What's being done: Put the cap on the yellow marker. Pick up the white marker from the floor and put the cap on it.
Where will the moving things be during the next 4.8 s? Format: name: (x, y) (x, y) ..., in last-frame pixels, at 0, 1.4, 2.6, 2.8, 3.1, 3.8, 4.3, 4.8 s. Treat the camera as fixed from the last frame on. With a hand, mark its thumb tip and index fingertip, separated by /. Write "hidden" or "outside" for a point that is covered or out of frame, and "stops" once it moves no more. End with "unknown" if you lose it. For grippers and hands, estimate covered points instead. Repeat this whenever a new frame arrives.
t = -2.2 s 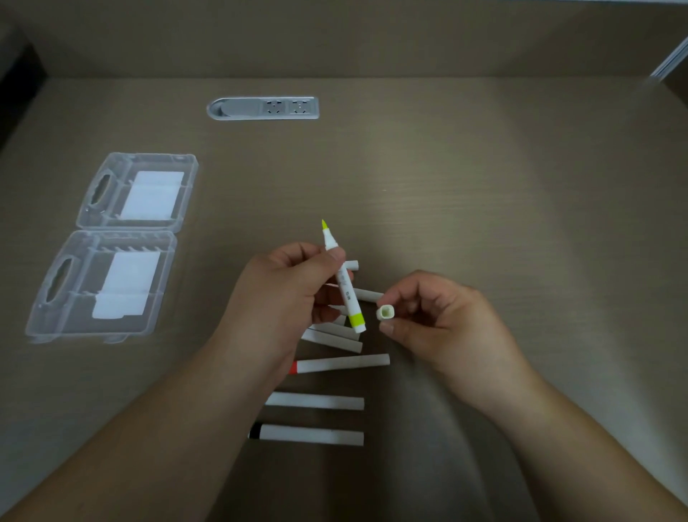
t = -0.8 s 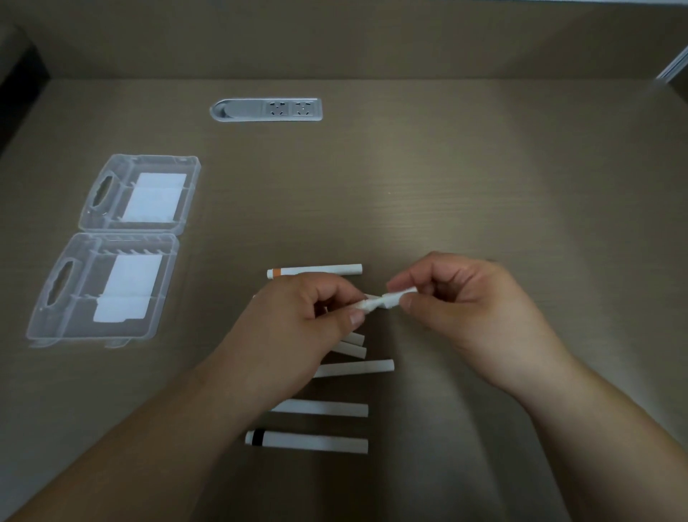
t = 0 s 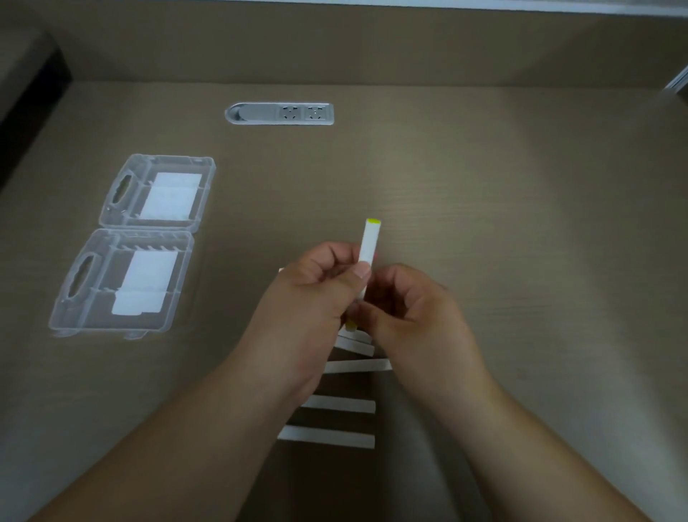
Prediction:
white marker with lime-yellow band: (361, 274) (353, 301) (353, 301) (353, 301) hidden hidden hidden hidden
left hand: (360, 270)/(376, 264) (224, 254)/(209, 125) unknown
right hand: (347, 301)/(351, 295) (354, 259)/(412, 146) unknown

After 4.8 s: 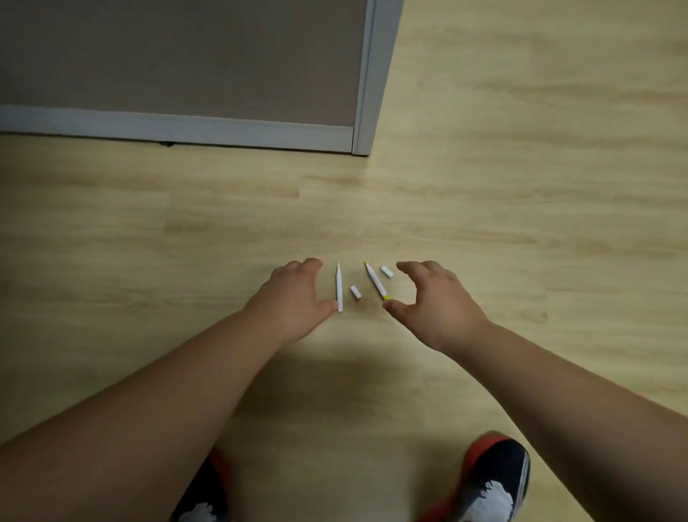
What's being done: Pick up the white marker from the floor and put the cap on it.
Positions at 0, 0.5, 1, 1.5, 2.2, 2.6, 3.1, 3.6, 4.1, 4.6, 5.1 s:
all-white marker: (340, 288) (339, 288) (331, 281) (334, 244) (335, 243) (334, 254) (336, 255) (332, 257) (325, 250) (319, 253) (323, 266)
all-white marker cap: (387, 271) (387, 271) (387, 271) (387, 271) (387, 271) (387, 271) (385, 270) (380, 258) (349, 259) (344, 257) (362, 223)
marker cap with yellow end: (356, 292) (356, 292) (354, 274) (351, 253) (362, 247) (357, 272) (351, 298) stops
left hand: (337, 301)/(319, 260) (342, 283)/(328, 281) (335, 271)/(327, 278) (334, 230)/(334, 235) (338, 227)/(342, 231) (338, 239)/(339, 244) (340, 240)/(342, 244) (339, 240)/(341, 245) (335, 229)/(338, 234) (332, 231)/(335, 235) (340, 249)/(343, 249)
right hand: (386, 298)/(400, 260) (360, 290)/(369, 287) (353, 287)/(349, 288) (350, 247)/(350, 248) (357, 241)/(359, 244) (348, 296)/(350, 300) (386, 264)/(392, 259) (378, 263)/(381, 261) (345, 258)/(346, 260) (344, 261)/(342, 258) (358, 229)/(364, 216)

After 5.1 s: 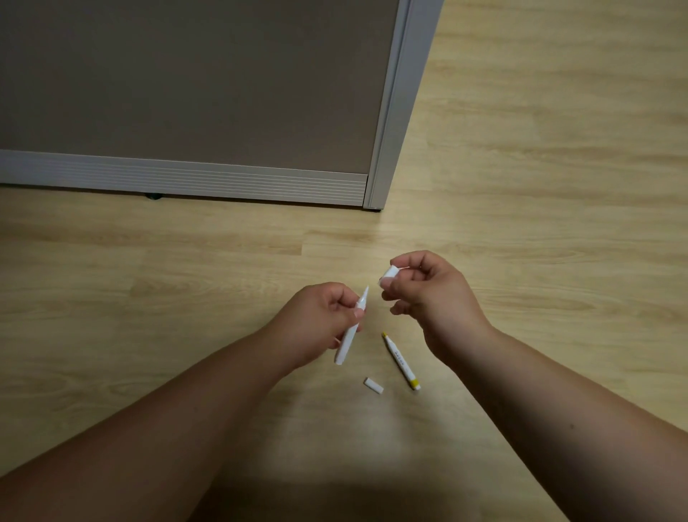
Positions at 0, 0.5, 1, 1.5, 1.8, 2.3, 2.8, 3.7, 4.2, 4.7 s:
all-white marker: (351, 328) (356, 330) (346, 329) (335, 357) (331, 368) stops
all-white marker cap: (389, 276) (374, 291) (358, 304) (338, 337) hidden hidden hidden hidden hidden hidden
white marker with yellow band: (401, 361) (401, 361) (401, 361) (401, 361) (398, 354) (393, 346) (383, 335) (376, 286) (379, 309) (383, 319)
marker cap with yellow end: (373, 385) (373, 385) (373, 385) (364, 362) (359, 349) (350, 328) (340, 320) (358, 319) (342, 297) (345, 298)
left hand: (358, 311)/(362, 312) (364, 311)/(366, 315) (353, 322)/(347, 329) (339, 351)/(323, 352) (370, 337)/(370, 344) (345, 320)/(351, 323) (335, 313)/(346, 319) (363, 315)/(369, 324) (350, 305)/(346, 293) (346, 306)/(347, 297)
right hand: (384, 284)/(391, 267) (371, 299)/(376, 288) (383, 309)/(386, 300) (372, 378)/(364, 374) (368, 347)/(372, 343) (391, 351)/(405, 344) (381, 340)/(387, 342) (372, 288)/(372, 290) (374, 319)/(376, 315) (377, 328)/(379, 325)

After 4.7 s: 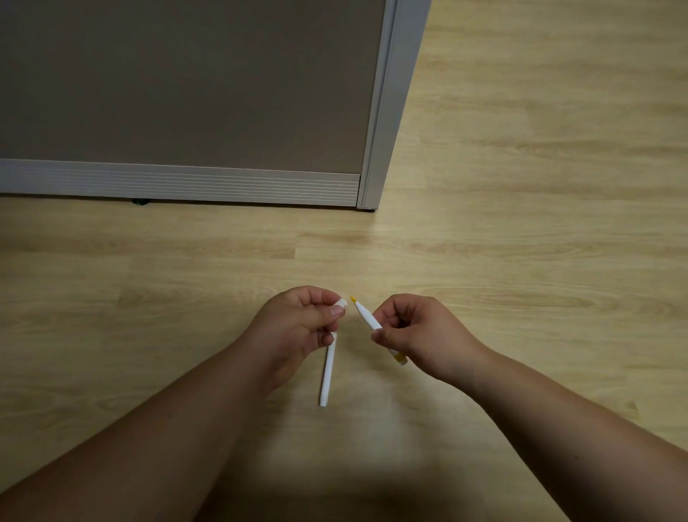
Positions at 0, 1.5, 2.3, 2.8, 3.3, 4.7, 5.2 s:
all-white marker: (328, 370) (330, 363) (326, 327) (240, 161) hidden hidden hidden
all-white marker cap: hidden (337, 340) (323, 290) outside hidden hidden hidden
white marker with yellow band: (378, 329) (392, 333) (382, 334) hidden hidden hidden hidden
marker cap with yellow end: (340, 305) (365, 313) (381, 295) hidden hidden hidden hidden
left hand: (341, 313)/(342, 303) (329, 372)/(321, 372) (331, 347)/(330, 333) unknown
right hand: (373, 335)/(376, 331) (389, 340)/(385, 335) (375, 342)/(375, 336) unknown

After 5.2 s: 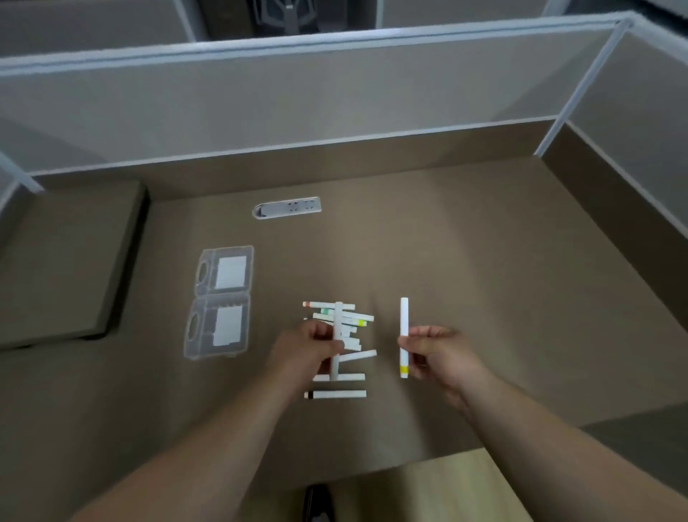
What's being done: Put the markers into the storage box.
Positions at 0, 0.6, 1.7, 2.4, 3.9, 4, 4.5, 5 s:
all-white marker: (337, 341) (308, 345) (289, 320) (319, 268) (334, 271) stops
all-white marker cap: (339, 311) (304, 321) hidden hidden hidden hidden hidden hidden
white marker with yellow band: (404, 338) (348, 329) hidden hidden hidden hidden hidden hidden
marker cap with yellow end: (404, 307) (341, 311) hidden hidden hidden hidden hidden hidden
clear plastic storage box: (220, 299) (220, 299) (220, 299) (220, 299) (276, 291) (281, 291) (300, 288) (303, 287)
white marker with black band: (335, 394) (335, 394) (333, 371) (358, 309) (357, 310) (358, 310) (367, 295) (367, 295)
bunch of white markers with colored bands: (346, 338) (346, 338) (327, 324) (351, 278) (347, 278) (349, 277) (352, 274) (345, 271)
left hand: (340, 346)/(339, 339) (313, 342)/(307, 329) (354, 364)/(312, 323) (374, 314)/(339, 264) (291, 294)/(257, 272) (296, 293)/(262, 271) (317, 290)/(281, 267) (289, 286)/(264, 263)
right hand: (399, 342)/(402, 340) (345, 334)/(350, 331) (322, 336)/(318, 308) (350, 285)/(348, 260) (352, 286)/(350, 262) (353, 285)/(352, 262) (359, 283)/(360, 261) (343, 292)/(356, 268)

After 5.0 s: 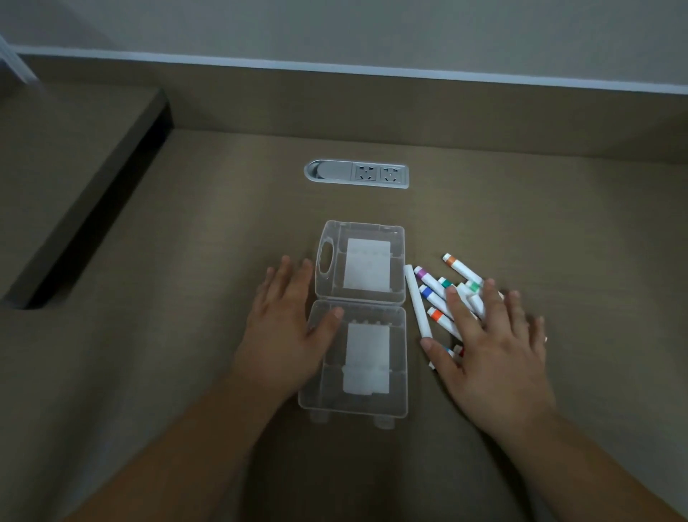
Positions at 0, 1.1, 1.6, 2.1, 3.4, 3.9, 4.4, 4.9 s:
white marker with yellow band: hidden hidden (498, 288) (475, 290) (399, 359) stops
marker cap with yellow end: hidden hidden hidden (462, 264) (400, 331) stops
white marker with black band: (488, 366) (488, 366) (488, 366) (488, 366) (483, 357) (449, 355) (391, 366) (386, 366)
bunch of white markers with colored bands: (454, 307) (471, 290) stops
left hand: (338, 304)/(305, 253) (321, 310)/(315, 262) (322, 310)/(314, 264) (321, 311)/(315, 264) (323, 321)/(319, 269) stops
right hand: (430, 337)/(455, 295) (465, 307)/(473, 272) (494, 310)/(499, 304) (462, 283)/(451, 273) (487, 368)/(492, 367) (439, 358)/(446, 364) (386, 361)/(396, 373) (373, 357)/(395, 370)

